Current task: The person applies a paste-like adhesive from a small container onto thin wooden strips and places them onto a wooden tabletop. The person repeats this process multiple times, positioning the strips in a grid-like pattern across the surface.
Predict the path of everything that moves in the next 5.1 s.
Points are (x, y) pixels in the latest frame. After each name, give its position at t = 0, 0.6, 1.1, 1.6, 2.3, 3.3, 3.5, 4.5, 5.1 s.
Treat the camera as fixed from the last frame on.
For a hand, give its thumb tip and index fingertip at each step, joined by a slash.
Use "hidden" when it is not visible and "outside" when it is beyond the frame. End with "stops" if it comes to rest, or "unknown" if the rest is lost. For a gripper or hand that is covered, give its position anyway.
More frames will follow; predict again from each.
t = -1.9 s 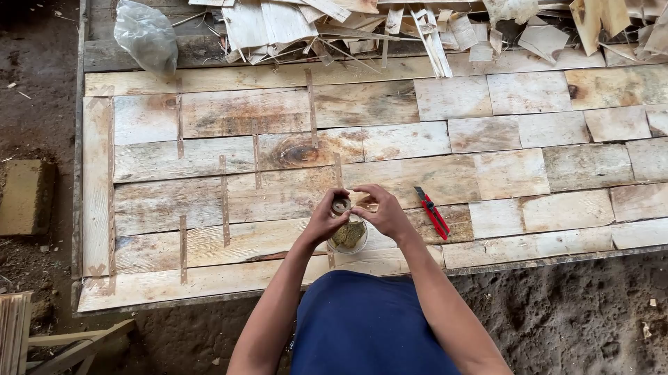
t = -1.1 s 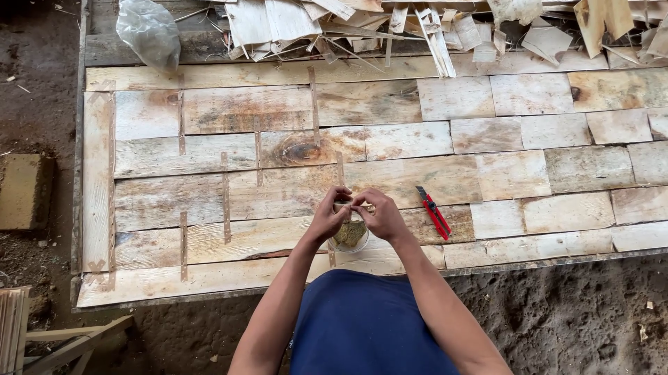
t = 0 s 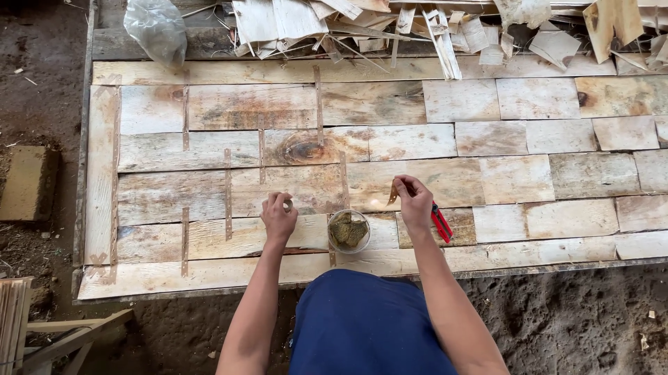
perforated brown tape strip: (391, 194) (377, 181) (351, 195) (335, 214) (334, 218) (330, 217) (329, 217) (334, 221) (360, 226)
left hand: (292, 210)/(291, 200) (336, 228)/(332, 221) (337, 221)/(338, 223) (330, 241)/(334, 237) (356, 257)/(358, 227) (360, 258)/(357, 224) stops
right hand: (394, 180)/(395, 178) (383, 185)/(386, 183) (354, 195)/(358, 192) (359, 226)/(369, 224) (364, 232)/(365, 231) (362, 231)/(361, 234) (362, 230)/(360, 233) (366, 231)/(364, 232) (379, 232)/(379, 231)

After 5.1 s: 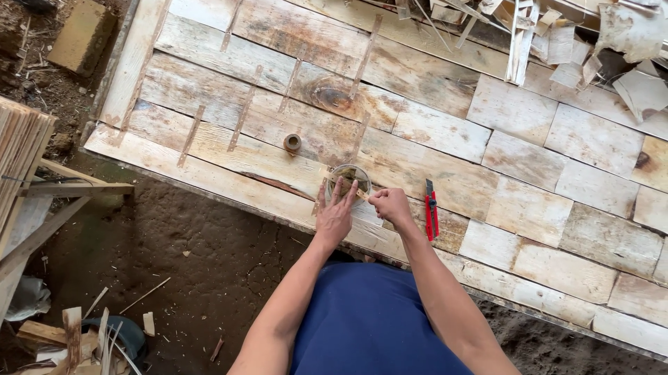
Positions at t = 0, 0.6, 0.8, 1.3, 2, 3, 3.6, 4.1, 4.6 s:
perforated brown tape strip: (355, 189) (370, 196) (372, 196) (379, 197) (389, 200) (435, 172) (399, 137) (372, 98) (367, 92)
left hand: (343, 216)/(356, 182) (345, 213)/(363, 189) (345, 213)/(361, 189) (350, 211)/(362, 191) (353, 213)/(364, 190) (428, 175)/(438, 170) (393, 145)/(397, 127) (365, 103)/(357, 78) (364, 97)/(353, 72)
right hand: (370, 201)/(371, 201) (380, 204)/(385, 205) (383, 203)/(387, 204) (394, 206)/(399, 207) (413, 210)/(417, 211) (438, 179)/(437, 181) (406, 143)/(406, 143) (386, 104)/(395, 95) (368, 97)/(379, 86)

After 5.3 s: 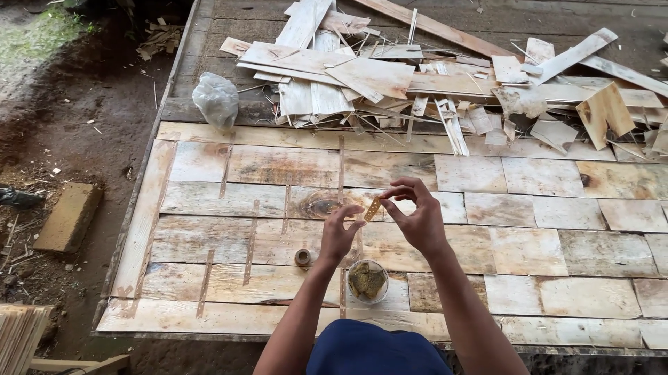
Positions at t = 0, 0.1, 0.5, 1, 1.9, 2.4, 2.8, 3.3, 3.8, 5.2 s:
perforated brown tape strip: (373, 209) (373, 210) (375, 211) (386, 207) (383, 202) stops
left hand: (367, 223)/(362, 210) (367, 223)/(363, 211) (370, 225)/(368, 213) (375, 239)/(370, 221) (383, 230)/(374, 226) stops
right hand: (380, 201)/(391, 185) (381, 202)/(392, 186) (384, 202)/(395, 187) (397, 183)/(408, 170) (386, 178)/(386, 170) (382, 181)/(383, 173) (381, 182)/(383, 172) (382, 182)/(383, 171) (380, 184)/(381, 172) (379, 179)/(388, 170)

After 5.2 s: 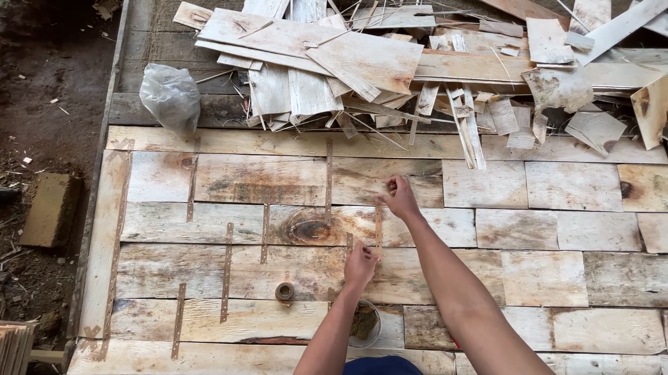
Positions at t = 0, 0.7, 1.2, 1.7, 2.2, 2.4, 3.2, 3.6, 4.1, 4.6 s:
perforated brown tape strip: (379, 227) (380, 229) (380, 229) (380, 229) (380, 232) (379, 232) (381, 234) (383, 235) stops
left hand: (380, 259)/(372, 255) (378, 261)/(371, 256) (379, 260)/(372, 256) (380, 260)/(372, 257) (379, 261)/(372, 257) (379, 261)/(371, 257) (380, 262)/(373, 259) (376, 265)/(369, 258) (374, 256)/(370, 260) (376, 280)/(383, 259)
right hand: (376, 197)/(387, 185) (376, 209)/(388, 196) (379, 213)/(389, 197) (378, 209)/(390, 201) (377, 224)/(391, 213) (375, 227)/(391, 217) (378, 244)/(396, 231) (378, 253)/(396, 239) (378, 268)/(394, 249) (385, 262)/(382, 246)

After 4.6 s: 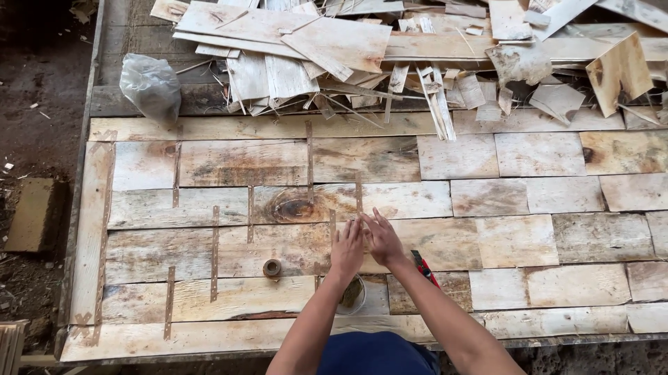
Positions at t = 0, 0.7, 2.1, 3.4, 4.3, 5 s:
left hand: (357, 248)/(363, 229) (358, 249)/(363, 230) (358, 247)/(365, 226) (359, 249)/(365, 230) (341, 256)/(334, 238) (281, 284)/(267, 262)
right hand: (363, 230)/(361, 216) (357, 222)/(359, 204) (355, 195)/(358, 180) (362, 202)/(360, 197) (375, 258)/(379, 253) (426, 291)/(436, 283)

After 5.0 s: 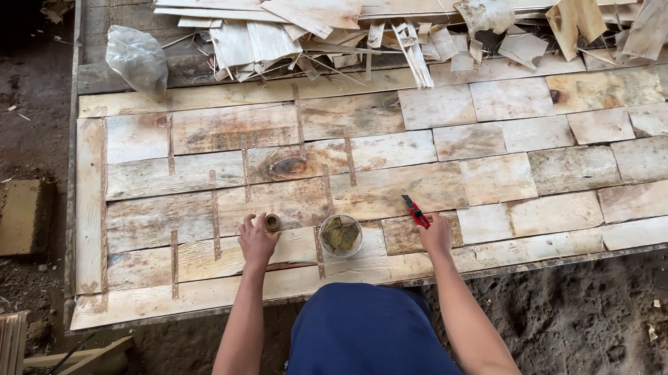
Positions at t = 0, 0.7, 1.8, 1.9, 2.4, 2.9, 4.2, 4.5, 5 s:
small brown tape roll: (271, 222) (275, 225) (319, 233) (328, 237) (373, 264) (383, 289) (367, 292) (371, 296) (366, 294)
red utility knife: (419, 215) (379, 225) (438, 225) (448, 226) (459, 239) stops
left hand: (279, 234)/(264, 216) (280, 234)/(272, 217) (317, 235)/(316, 224) (323, 237)/(327, 225) (363, 260)/(372, 253) (379, 283)/(384, 273) (379, 291)/(380, 289) (381, 292)/(385, 294) (373, 288)/(376, 294)
right hand: (416, 228)/(424, 219) (364, 238)/(368, 237) (429, 239)/(440, 229) (440, 240)/(452, 229) (388, 251)/(380, 250) (400, 279)/(399, 278) (415, 262)/(420, 250) (417, 258)/(421, 252) (426, 258)/(428, 253)

